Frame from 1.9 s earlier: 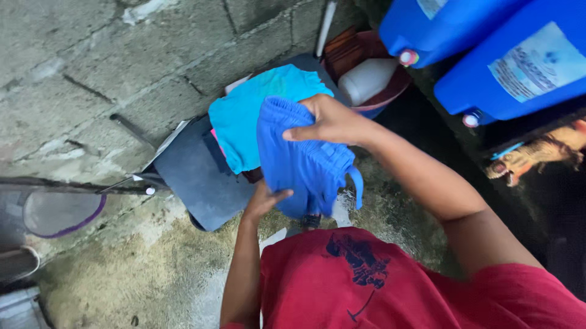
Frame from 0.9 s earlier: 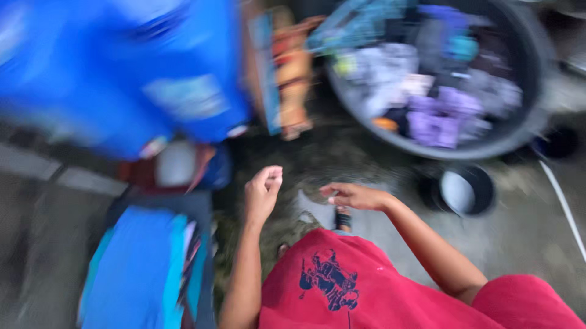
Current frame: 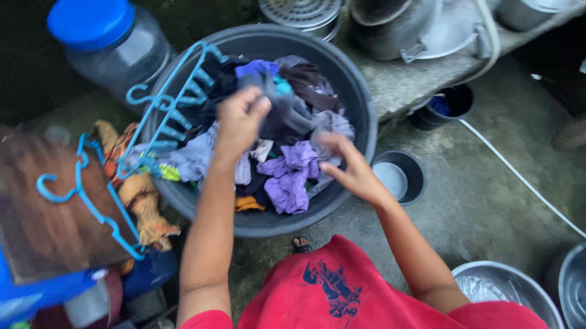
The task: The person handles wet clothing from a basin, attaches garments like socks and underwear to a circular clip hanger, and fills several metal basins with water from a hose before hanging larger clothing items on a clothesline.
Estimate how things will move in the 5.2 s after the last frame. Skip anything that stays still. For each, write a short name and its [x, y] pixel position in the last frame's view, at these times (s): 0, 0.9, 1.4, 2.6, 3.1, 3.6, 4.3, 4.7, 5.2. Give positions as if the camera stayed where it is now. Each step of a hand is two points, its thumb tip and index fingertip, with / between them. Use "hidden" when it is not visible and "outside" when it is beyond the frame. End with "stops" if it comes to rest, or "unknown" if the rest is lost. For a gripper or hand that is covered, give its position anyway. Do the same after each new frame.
dark gray shorts: [282, 108] outside outside outside outside outside outside hidden hidden
violet-blue garment: [256, 69] [256, 69] [256, 69] [256, 69] [256, 69] [256, 69] [256, 69] [256, 69] [275, 88]
left hand: [267, 105]/[264, 101] [147, 322]/[102, 326] outside outside outside outside outside [267, 174]/[263, 157] [291, 123]/[289, 115]
right hand: [322, 168]/[321, 140] outside/[145, 309] outside outside outside outside outside [309, 262]/[292, 247] [350, 191]/[341, 182]

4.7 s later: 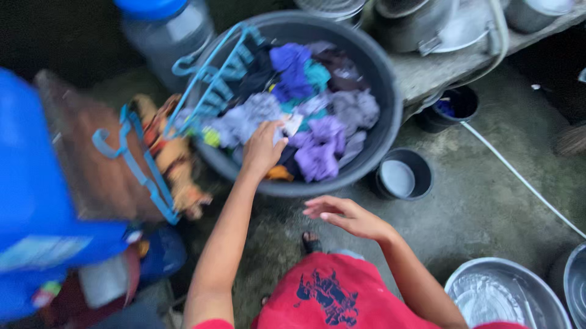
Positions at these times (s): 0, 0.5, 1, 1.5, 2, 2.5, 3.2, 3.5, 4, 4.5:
violet-blue garment: [290, 69] [292, 69] [263, 123] [261, 107] [261, 107] [284, 142] [291, 142] stops
dark brown underwear: [341, 69] [341, 69] [322, 65] [328, 106] [346, 101] [375, 134] [291, 135] [255, 142] [261, 142] [265, 142]
light blue clip hanger: [212, 78] [212, 78] [212, 78] [199, 77] [217, 74] [226, 76] [214, 80] [205, 66] [221, 66] [232, 63]
left hand: [285, 141]/[281, 125] [306, 103]/[305, 96] [233, 124]/[221, 107] [165, 119]/[148, 110] [185, 124]/[158, 117] [319, 165]/[328, 159] [186, 132]/[169, 139] [178, 110]/[166, 112] [202, 109]/[193, 109] [224, 106]/[214, 104]
right hand: [322, 217]/[307, 204] [361, 158]/[353, 151] [326, 103]/[330, 93] [310, 152]/[320, 149] [339, 132]/[346, 128] [398, 154]/[405, 155] [295, 128]/[293, 128] [223, 143]/[227, 138] [230, 134]/[232, 129] [231, 131]/[233, 127]

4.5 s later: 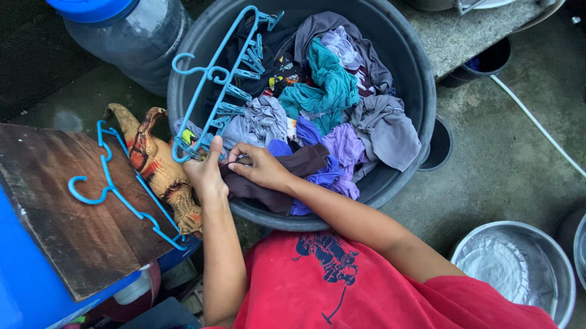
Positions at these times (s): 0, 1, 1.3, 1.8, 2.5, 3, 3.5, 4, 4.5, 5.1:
dark brown underwear: [275, 181] [268, 181] [275, 181] [231, 143] [200, 121] stops
light blue clip hanger: [220, 80] [227, 79] [234, 92] [203, 30] [207, 53] stops
light gray shirt: [386, 131] [386, 131] [386, 131] [375, 143] [449, 113] [337, 157] [226, 181] [254, 163] [215, 305] outside
left hand: [218, 138]/[204, 135] [218, 149]/[211, 140] [216, 137]/[186, 118] [163, 57]/[163, 42] [309, 71]/[318, 64] [226, 109]/[224, 89] [97, 133]/[106, 131] [220, 188]/[207, 188] outside outside
right hand: [231, 167]/[232, 161] [235, 149]/[239, 148] [240, 215]/[228, 179] [384, 163]/[387, 151] outside [537, 135]/[540, 137] [361, 232]/[361, 221] [319, 137]/[319, 125] [292, 203]/[262, 162] outside

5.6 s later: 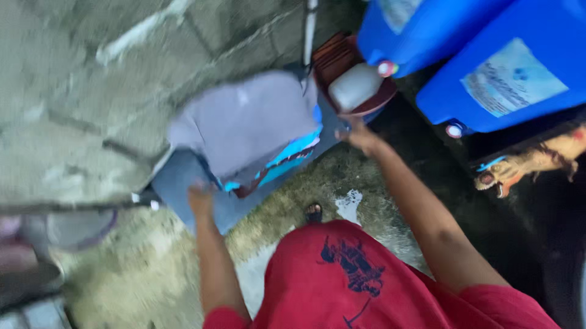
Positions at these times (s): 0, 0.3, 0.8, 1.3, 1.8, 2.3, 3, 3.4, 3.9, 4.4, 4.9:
left hand: [215, 177]/[199, 180] [318, 190]/[318, 185] outside outside outside outside outside outside outside outside outside
right hand: [334, 135]/[340, 115] [385, 203]/[377, 189] outside outside outside outside outside outside outside outside outside

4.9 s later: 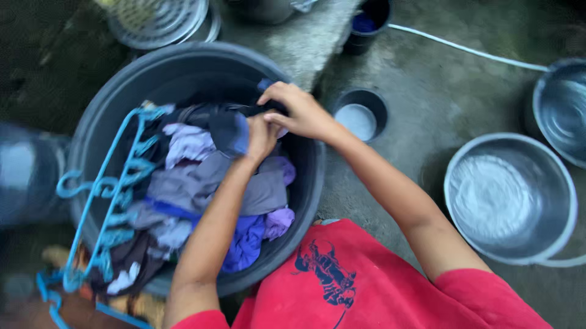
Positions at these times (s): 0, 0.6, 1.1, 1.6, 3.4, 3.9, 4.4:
dark brown underwear: [128, 265] [128, 265] [111, 256] [133, 246] [151, 270] [72, 320] hidden
light blue clip hanger: [110, 190] [90, 163] [57, 143] [121, 118] [36, 203] [1, 266] [10, 207]
gray underwear with blue waistband: [215, 187] [215, 187] [172, 195] [212, 172] [157, 206] [117, 238] [147, 220]
black garment with stitched seams: [233, 123] [192, 141] stops
white patterned underwear: [188, 143] [225, 201] [213, 186] [218, 189] [213, 217] [123, 274] [151, 255]
lavender garment: [278, 219] [278, 219] [278, 219] [278, 219] hidden [173, 103] [173, 103]
dark green underwear: hidden hidden hidden hidden [283, 170] [286, 179] [278, 77]
left hand: [279, 122]/[279, 120] [96, 199]/[83, 215] [106, 219]/[89, 213] [144, 207]/[138, 189] [88, 207]/[74, 207] [23, 227]/outside [75, 210]/[49, 206]
right hand: [265, 120]/[261, 100] [154, 207]/[158, 197] [151, 208]/[155, 205] [163, 186]/[168, 182] unknown

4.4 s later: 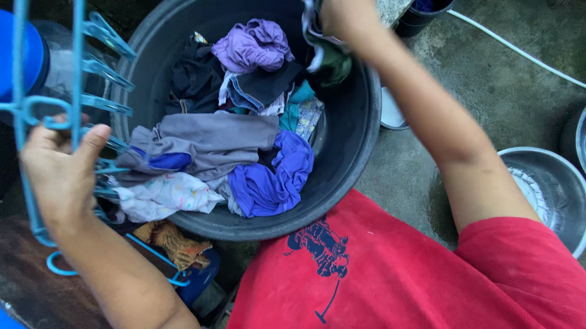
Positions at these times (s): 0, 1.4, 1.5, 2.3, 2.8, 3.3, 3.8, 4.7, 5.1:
light blue clip hanger: [50, 110] [155, 91] [155, 94] [157, 160] hidden hidden hidden hidden hidden
gray underwear with blue waistband: [197, 144] [192, 166] [190, 166] hidden hidden hidden hidden hidden hidden
white patterned underwear: [165, 196] [184, 184] [186, 185] [188, 242] hidden hidden hidden hidden hidden
dark green underwear: [328, 55] [280, 34] [280, 34] [280, 34] [280, 34] hidden hidden hidden hidden
pale lilac printed underwear: [309, 119] [246, 150] [246, 149] [226, 191] hidden hidden hidden hidden hidden
left hand: [109, 130]/[86, 119] [188, 118]/[176, 110] [185, 119]/[175, 111] [181, 177]/[166, 175] [360, 245]/[359, 235] outside outside [487, 228]/[494, 219] [484, 245]/[490, 235]
right hand: [323, 31]/[321, 21] [213, 135]/[208, 122] [213, 135]/[211, 122] [241, 181]/[235, 155] [499, 327]/[500, 317] outside outside [524, 280]/[530, 272] [516, 311]/[522, 311]

